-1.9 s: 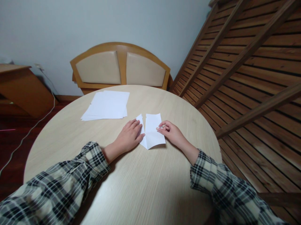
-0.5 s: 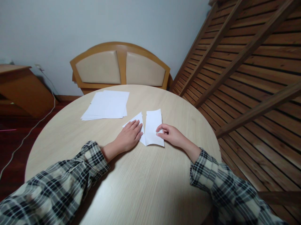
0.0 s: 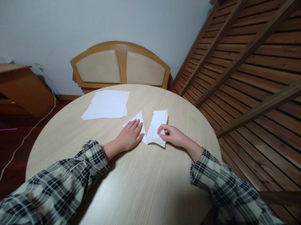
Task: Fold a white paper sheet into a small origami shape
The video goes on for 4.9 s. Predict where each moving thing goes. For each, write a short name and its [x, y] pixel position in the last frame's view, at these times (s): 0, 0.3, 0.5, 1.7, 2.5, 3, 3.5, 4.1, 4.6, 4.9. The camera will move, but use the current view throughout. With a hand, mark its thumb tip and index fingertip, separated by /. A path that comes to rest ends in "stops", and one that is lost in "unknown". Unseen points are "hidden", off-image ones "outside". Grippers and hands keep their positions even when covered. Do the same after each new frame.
creased square white paper sheet: [139, 121] [139, 120] [139, 120] [139, 120] [130, 143] [129, 154] [131, 158] [135, 153] [137, 152] [134, 153]
narrow white paper strip: [158, 128] [156, 126] [157, 126] [161, 127] [156, 127] [155, 127] [153, 118] stops
left hand: [144, 134]/[142, 124] [143, 133]/[142, 124] [143, 133]/[143, 125] [143, 134]/[142, 124] [141, 128]/[139, 123] [138, 136]/[133, 132] [139, 139]/[134, 134] [143, 133]/[139, 130] [143, 129]/[140, 133] [143, 130]/[141, 133]
right hand: [159, 136]/[158, 135] [157, 138]/[156, 136] [158, 138]/[157, 137] [163, 143]/[161, 141] [161, 133]/[159, 132] [159, 131]/[158, 128] [142, 134]/[140, 136] [143, 130]/[143, 134] [145, 128]/[143, 132] [145, 129]/[143, 132]

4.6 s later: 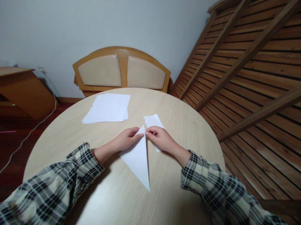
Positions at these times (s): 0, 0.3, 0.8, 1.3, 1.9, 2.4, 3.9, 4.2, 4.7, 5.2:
creased square white paper sheet: [137, 159] [134, 159] [133, 161] [133, 162] [133, 163] [133, 165] [131, 167] [131, 167] [133, 167] [131, 169]
right hand: [146, 133]/[144, 137] [146, 134]/[144, 137] [144, 135]/[144, 138] [144, 136]/[144, 139] [144, 136]/[145, 139] [145, 140]/[148, 141] [145, 141]/[145, 142] stops

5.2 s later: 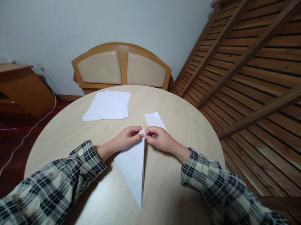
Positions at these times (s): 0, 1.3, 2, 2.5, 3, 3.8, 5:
creased square white paper sheet: [133, 166] [131, 168] [132, 168] [132, 167] [134, 168] [132, 168] [134, 149]
left hand: [144, 135]/[139, 139] [144, 136]/[140, 140] [144, 136]/[140, 141] [144, 135]/[139, 139] [145, 135]/[139, 140] [143, 136]/[139, 140] [134, 120]/[131, 126]
right hand: [146, 138]/[146, 140] [147, 141]/[147, 140] [146, 139]/[147, 140] [146, 136]/[145, 138] [147, 139]/[146, 139] [146, 140]/[146, 140] [145, 146]/[153, 149]

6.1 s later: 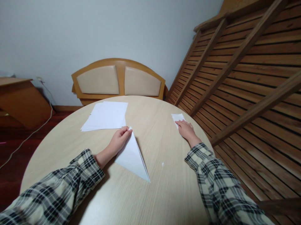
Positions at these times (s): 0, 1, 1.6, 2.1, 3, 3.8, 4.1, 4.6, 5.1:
creased square white paper sheet: [132, 157] [134, 137] [136, 127] [136, 123] [135, 127] [139, 129] [140, 127] [144, 124] [146, 124]
narrow white paper strip: [179, 120] [183, 124] stops
left hand: [132, 130]/[128, 136] [125, 124]/[127, 128] [130, 127]/[129, 133] [132, 127]/[133, 127] [134, 130]/[134, 123] [132, 136]/[130, 120] [128, 130]/[127, 121] [122, 129]/[124, 123] [123, 130]/[127, 125]
right hand: [179, 125]/[175, 122] [141, 137]/[143, 142] [143, 133]/[143, 137] [145, 132]/[146, 136] [144, 134]/[145, 134] [150, 127]/[149, 133] [152, 127]/[150, 132] [156, 124]/[154, 128] [156, 124]/[156, 129]

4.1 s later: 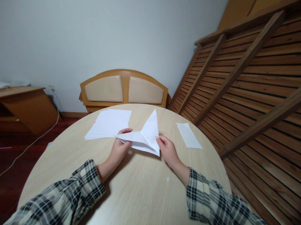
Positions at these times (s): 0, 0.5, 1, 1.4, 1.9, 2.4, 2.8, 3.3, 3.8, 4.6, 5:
creased square white paper sheet: [144, 137] [148, 134] [150, 134] [149, 137] [146, 136] [145, 133] [146, 134] [145, 136] [146, 137] [146, 146] [148, 160]
left hand: [131, 140]/[131, 131] [126, 138]/[128, 132] [127, 140]/[131, 134] [131, 143]/[137, 138] [129, 136]/[129, 142] [129, 133]/[131, 136] [129, 134]/[132, 136] [130, 136]/[129, 139] [128, 137]/[129, 135] [132, 139]/[128, 138] [137, 143]/[134, 137]
right hand: [156, 137]/[154, 142] [161, 135]/[159, 139] [161, 134]/[160, 139] [157, 136]/[162, 144] [160, 135]/[161, 140] [163, 134]/[162, 136] [161, 136]/[161, 135] [161, 137]/[160, 136] [163, 138]/[160, 137] [166, 141]/[162, 140] [161, 135]/[153, 141]

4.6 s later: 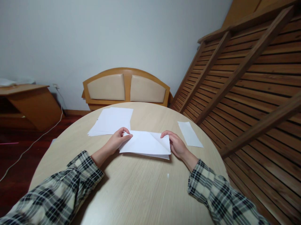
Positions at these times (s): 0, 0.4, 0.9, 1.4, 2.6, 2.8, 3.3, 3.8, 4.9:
creased square white paper sheet: [146, 143] [148, 156] [151, 155] [149, 157] [150, 166] [150, 166] [150, 166] [151, 166] [155, 168]
left hand: [133, 135]/[129, 134] [137, 140]/[135, 134] [132, 127]/[131, 124] [140, 136]/[139, 141] [140, 135]/[138, 143] [140, 135]/[138, 143] [140, 135]/[138, 144] [140, 135]/[138, 144] [142, 138]/[140, 147]
right hand: [166, 138]/[163, 138] [161, 133]/[154, 139] [149, 144]/[148, 140] [148, 142]/[147, 140] [151, 139]/[150, 141] [151, 139]/[150, 141] [151, 138]/[150, 140] [152, 138]/[151, 139] [162, 131]/[160, 138]

